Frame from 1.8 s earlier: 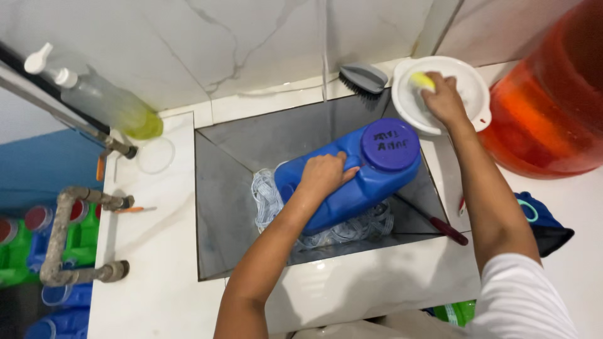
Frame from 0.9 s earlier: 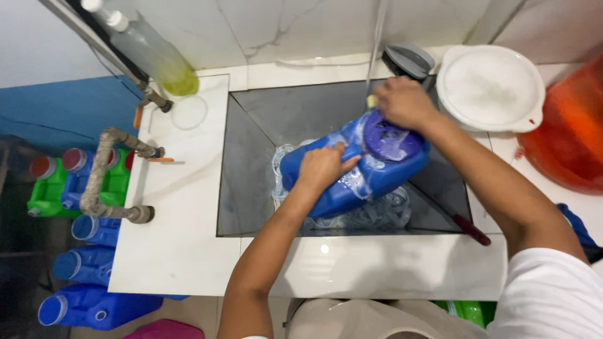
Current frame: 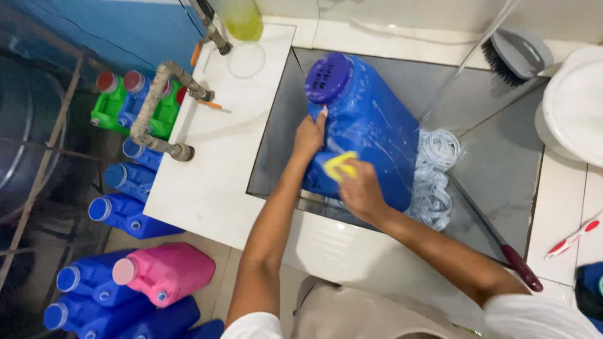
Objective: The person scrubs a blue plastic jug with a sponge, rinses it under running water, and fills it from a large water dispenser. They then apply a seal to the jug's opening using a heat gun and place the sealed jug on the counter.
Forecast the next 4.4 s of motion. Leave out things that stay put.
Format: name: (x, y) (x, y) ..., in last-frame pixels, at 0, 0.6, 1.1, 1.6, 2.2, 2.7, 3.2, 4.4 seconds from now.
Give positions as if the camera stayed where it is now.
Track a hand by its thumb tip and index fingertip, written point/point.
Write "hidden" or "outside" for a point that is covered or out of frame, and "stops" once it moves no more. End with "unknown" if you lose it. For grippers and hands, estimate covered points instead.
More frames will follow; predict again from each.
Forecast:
blue plastic jug: (363, 137) (353, 139) (364, 145) (357, 143) (364, 147) (362, 142) (356, 147) (378, 140)
purple screw lid: (328, 78) (325, 82) (359, 98) (307, 159) (309, 172) (304, 163) (315, 175) (324, 153)
yellow sponge: (340, 166) (398, 99) (372, 60) (397, 100) (416, 84) (416, 147) (406, 163) (451, 116)
left hand: (326, 107)/(317, 121) (315, 116)/(309, 127) (322, 127)/(320, 133) (352, 109)/(341, 83) (367, 123)/(355, 114) (352, 106)/(341, 100) (340, 102)/(330, 104) (379, 94)/(368, 85)
right hand: (340, 182)/(339, 169) (394, 105)/(393, 106) (378, 69)/(377, 66) (383, 107)/(396, 96) (409, 80)/(405, 82) (404, 135)/(408, 137) (398, 143)/(398, 149) (469, 122)/(469, 111)

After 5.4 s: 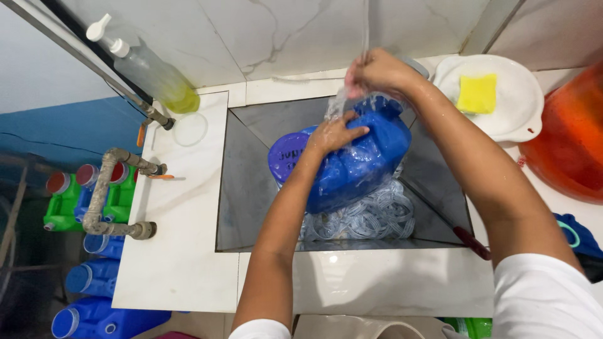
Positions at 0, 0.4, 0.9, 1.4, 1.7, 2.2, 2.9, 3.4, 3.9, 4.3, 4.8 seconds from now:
blue plastic jug: (351, 158) (330, 166) (330, 178) (328, 177) (327, 167) (324, 169) (331, 168) (347, 158) (328, 166) (339, 161) (359, 161)
purple screw lid: (292, 157) (265, 176) (267, 181) (271, 188) (258, 161) (264, 181) (299, 198) (383, 139) (334, 110) (364, 114) (408, 118)
left hand: (366, 128)/(357, 115) (335, 142)/(323, 134) (335, 142)/(321, 140) (338, 146)/(321, 145) (326, 150)/(312, 144) (333, 149)/(319, 146) (341, 134)/(328, 130) (331, 111)/(326, 107) (317, 154)/(305, 144) (336, 147)/(324, 135) (369, 154)/(365, 141)
right hand: (352, 74)/(349, 82) (344, 122)/(340, 111) (338, 118)/(345, 114) (339, 116)/(351, 116) (344, 138)/(350, 130) (345, 132)/(348, 120) (349, 98)/(347, 103) (354, 74)/(350, 82) (359, 74)/(354, 84) (357, 56)/(350, 65) (374, 114)/(396, 92)

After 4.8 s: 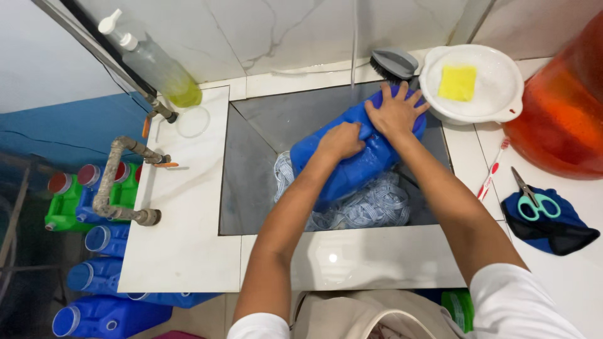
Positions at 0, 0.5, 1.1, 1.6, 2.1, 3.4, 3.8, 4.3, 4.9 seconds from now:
blue plastic jug: (353, 151) (358, 156) (341, 156) (351, 156) (349, 155) (337, 156) (353, 162) (351, 154) (339, 153)
purple screw lid: (399, 108) (398, 117) (380, 126) (389, 130) (378, 133) (373, 125) (325, 94) (331, 75) (332, 84)
left hand: (363, 144)/(358, 131) (369, 152)/(361, 140) (338, 151)/(338, 137) (355, 152)/(354, 144) (348, 151)/(346, 143) (328, 152)/(327, 145) (345, 161)/(342, 153) (358, 144)/(345, 125) (341, 127)/(333, 115)
right hand: (366, 105)/(386, 84) (367, 111)/(389, 85) (356, 139)/(363, 107) (369, 141)/(378, 107) (368, 143)/(372, 111) (384, 126)/(365, 95) (346, 87)/(347, 66) (357, 55)/(352, 65) (343, 79)/(339, 66)

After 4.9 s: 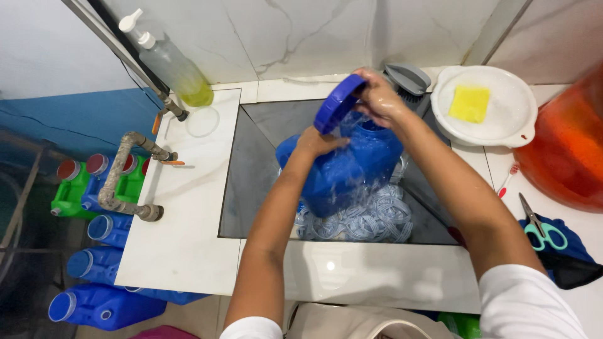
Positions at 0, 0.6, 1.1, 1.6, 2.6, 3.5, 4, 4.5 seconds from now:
blue plastic jug: (344, 165) (325, 166) (284, 150) (263, 147) (349, 165) (339, 165) (354, 160) (351, 160)
purple screw lid: (339, 104) (502, 199) (496, 199) stops
left hand: (349, 139)/(341, 126) (313, 170)/(301, 162) (242, 151)/(226, 161) (212, 141)/(194, 153) (356, 158)/(341, 150) (322, 147)/(316, 135) (343, 123)/(339, 120) (353, 112)/(344, 130)
right hand: (354, 92)/(351, 79) (506, 173)/(499, 169) (360, 119)/(364, 108) (349, 97)/(349, 105) (324, 111)/(330, 116) (348, 146)/(379, 137) (366, 84)/(354, 92) (356, 121)/(352, 95)

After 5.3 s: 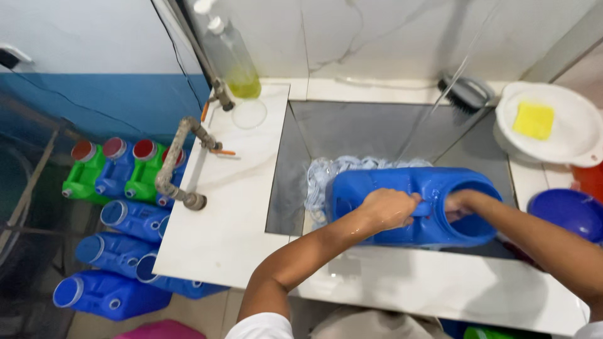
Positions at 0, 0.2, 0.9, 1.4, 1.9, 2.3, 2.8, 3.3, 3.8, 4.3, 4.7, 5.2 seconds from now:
blue plastic jug: (410, 205) (403, 201) (389, 187) (383, 179) (403, 167) (405, 178) (404, 90) (362, 86) (372, 83) (361, 101) (391, 109) (418, 123)
left hand: (407, 219)/(411, 199) (406, 231)/(402, 229) (388, 237)/(382, 242) (381, 183)/(370, 169) (415, 127)/(402, 121) (371, 149)/(368, 153) (291, 146)/(312, 150) (243, 147)/(256, 143) (247, 142)/(261, 141) (248, 150)/(260, 145) (260, 98)/(256, 78) (229, 123)/(218, 120)
right hand: (417, 209)/(424, 215) (397, 216)/(395, 224) (382, 193)/(377, 197) (410, 128)/(405, 135) (429, 92)/(424, 96) (406, 146)/(417, 120) (467, 6)/outside (467, 22)/(472, 20) (472, 28)/(479, 32) (460, 31)/(464, 27) (446, 95)/(439, 90) (407, 156)/(398, 151)

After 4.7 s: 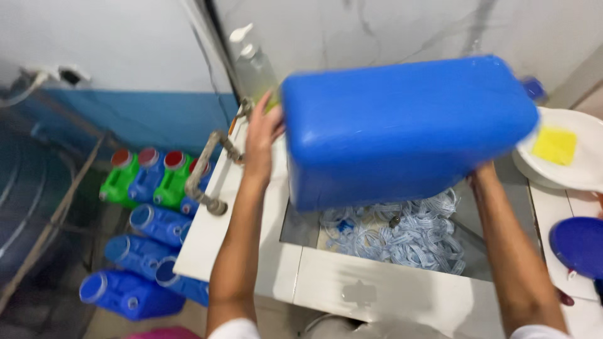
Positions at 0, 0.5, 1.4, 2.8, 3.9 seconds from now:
blue plastic jug: (400, 130) (430, 145) (461, 166) (416, 160) (458, 135)
orange valve lever: (244, 161) (243, 158) (220, 150) (240, 162) (256, 165)
left hand: (277, 116)/(276, 99) (251, 138)/(241, 136) (228, 145)/(211, 141) (271, 171)/(254, 149) (273, 123)/(263, 113)
right hand: (456, 119)/(451, 114) (419, 177)/(411, 171) (436, 185)/(429, 177) (414, 182)/(407, 173) (468, 161)/(462, 149)

